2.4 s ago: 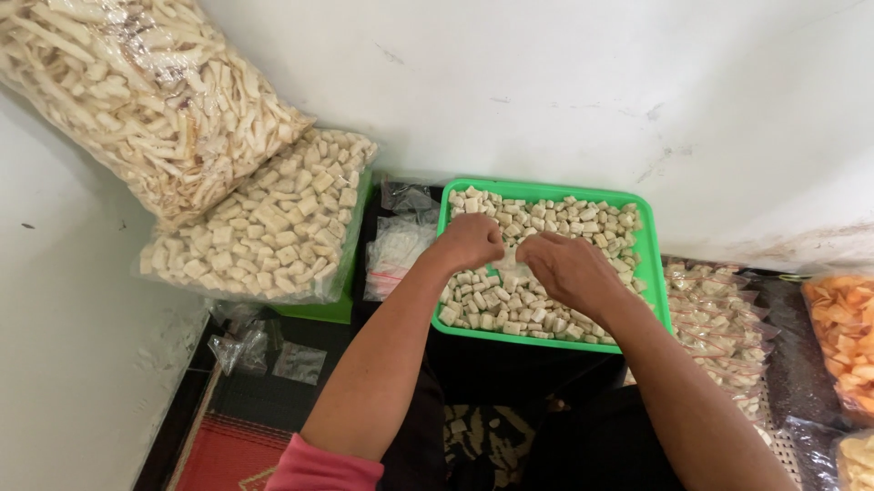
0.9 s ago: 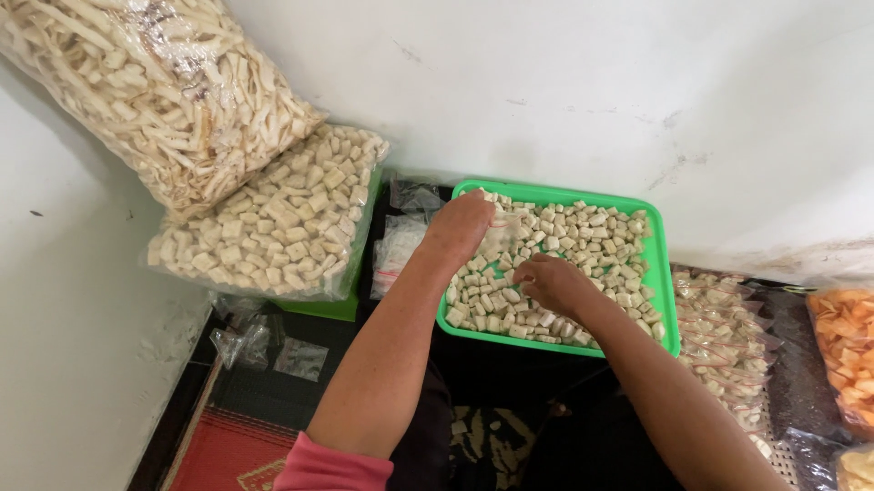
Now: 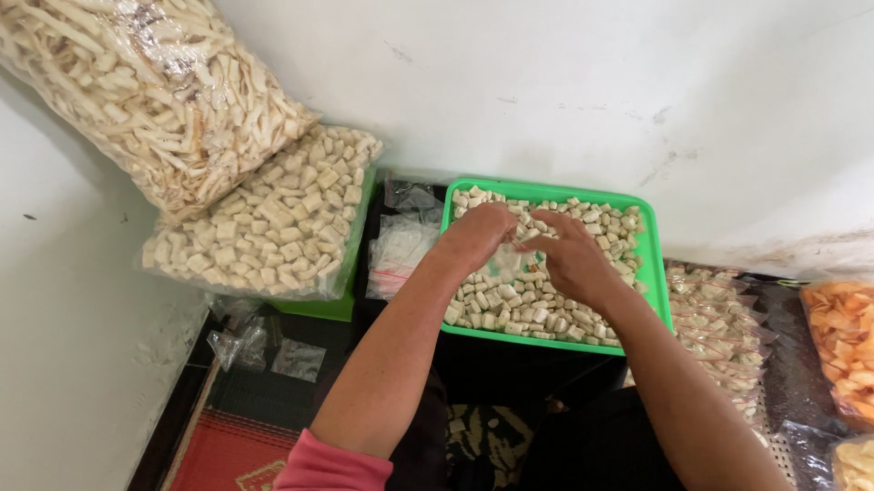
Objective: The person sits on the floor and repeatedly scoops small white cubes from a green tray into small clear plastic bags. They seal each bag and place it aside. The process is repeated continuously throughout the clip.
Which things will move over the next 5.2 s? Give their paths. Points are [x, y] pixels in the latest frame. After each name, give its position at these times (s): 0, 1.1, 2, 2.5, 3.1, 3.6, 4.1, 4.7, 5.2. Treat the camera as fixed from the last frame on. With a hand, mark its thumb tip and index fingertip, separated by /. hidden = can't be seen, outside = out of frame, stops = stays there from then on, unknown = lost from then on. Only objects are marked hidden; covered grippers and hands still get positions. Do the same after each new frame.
small clear zip bag with red seal: [505, 259] [522, 260] [528, 259] [527, 259] [524, 269] [529, 262] [526, 261] [531, 271] [534, 259]
right hand: [550, 249]/[519, 250] [527, 242]/[539, 231] [585, 296]/[579, 282] [575, 280]/[561, 273] [542, 253]/[541, 249] [586, 278]/[583, 267] [567, 252]/[575, 243] [549, 255]/[552, 249] [593, 263]/[584, 261]

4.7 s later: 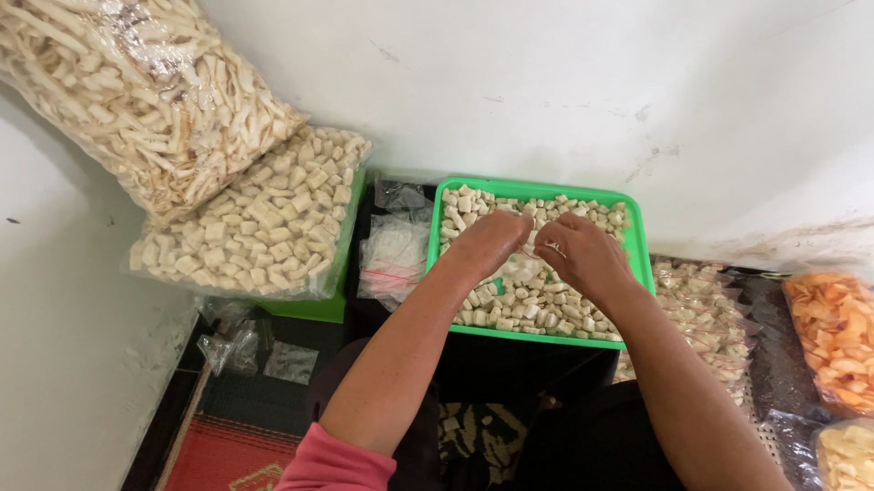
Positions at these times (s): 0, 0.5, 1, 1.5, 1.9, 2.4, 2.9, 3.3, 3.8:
small clear zip bag with red seal: [523, 267] [526, 255] [526, 255] [527, 255] [525, 255] [526, 258] [524, 266] [521, 267] [518, 249]
left hand: [514, 247]/[513, 249] [512, 245]/[507, 240] [513, 248]/[507, 242] [510, 249]/[506, 243] [510, 249]/[505, 243] [508, 250]/[506, 244] [518, 251]/[511, 250] [521, 255]/[516, 254] [505, 239]/[500, 235]
right hand: [540, 251]/[543, 245] [584, 259]/[575, 257] [580, 281]/[576, 265] [578, 279]/[574, 266] [576, 272]/[573, 265] [542, 238]/[535, 217] [536, 246]/[532, 242] [546, 247]/[537, 253] [576, 251]/[567, 245]

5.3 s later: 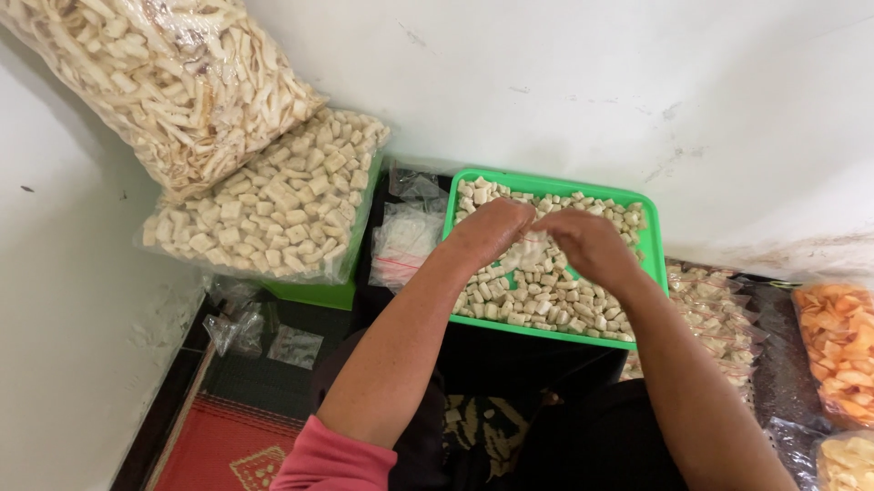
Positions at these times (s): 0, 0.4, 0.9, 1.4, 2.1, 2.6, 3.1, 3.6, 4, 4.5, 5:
small clear zip bag with red seal: [527, 251] [526, 248] [525, 248] [528, 253] [525, 246] [525, 265] [529, 269] [523, 282] [525, 281] [520, 275] [518, 274]
left hand: [522, 244]/[516, 241] [515, 240]/[508, 236] [514, 240]/[507, 237] [512, 243]/[509, 238] [516, 239]/[510, 236] [516, 262]/[515, 259] [514, 266]/[517, 264] [519, 270]/[528, 262] [516, 272]/[522, 267] [509, 268]/[509, 266] [503, 271]/[504, 267]
right hand: [554, 228]/[533, 230] [573, 237]/[559, 226] [565, 252]/[563, 245] [538, 235]/[532, 224] [586, 217]/[557, 211] [542, 276]/[544, 264] [563, 253]/[563, 241] [537, 270]/[542, 266] [561, 268]/[528, 261] [555, 271]/[548, 260] [547, 274]/[550, 266]

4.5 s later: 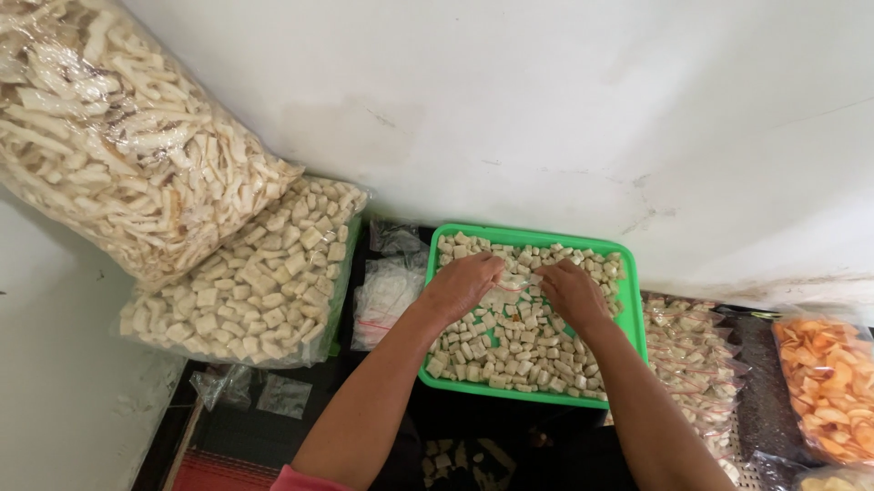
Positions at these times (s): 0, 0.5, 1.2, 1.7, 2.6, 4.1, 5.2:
small clear zip bag with red seal: [507, 291] [503, 289] [502, 295] [503, 295] [505, 293] [510, 300] [603, 287]
left hand: [496, 283]/[494, 282] [490, 285]/[490, 283] [496, 288]/[495, 285] [498, 285]/[500, 279] [506, 296]/[509, 263] [509, 283]/[513, 279] [512, 269]/[511, 255]
right hand: [543, 283]/[536, 271] [535, 285]/[538, 277] [514, 281]/[509, 280] [516, 293]/[510, 275] [515, 292]/[518, 291] [521, 288]/[519, 275] [622, 285]/[623, 272]

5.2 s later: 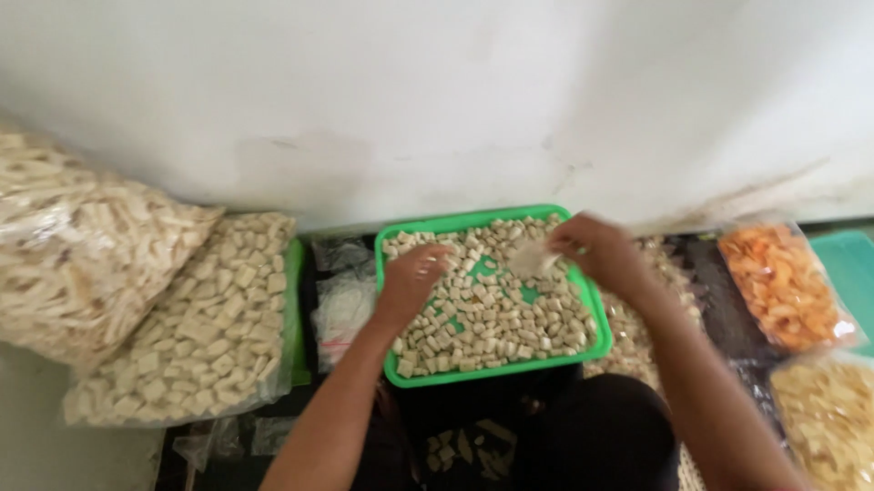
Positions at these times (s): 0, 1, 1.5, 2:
small clear zip bag with red seal: [531, 259] [710, 415] [704, 410] [753, 411]
left hand: [449, 262]/[447, 249] [417, 280]/[419, 281] [412, 291]/[418, 289] [449, 374]/[456, 361]
right hand: [556, 250]/[554, 238] [731, 414]/[726, 416] [701, 396]/[710, 370] [636, 356]/[614, 352]

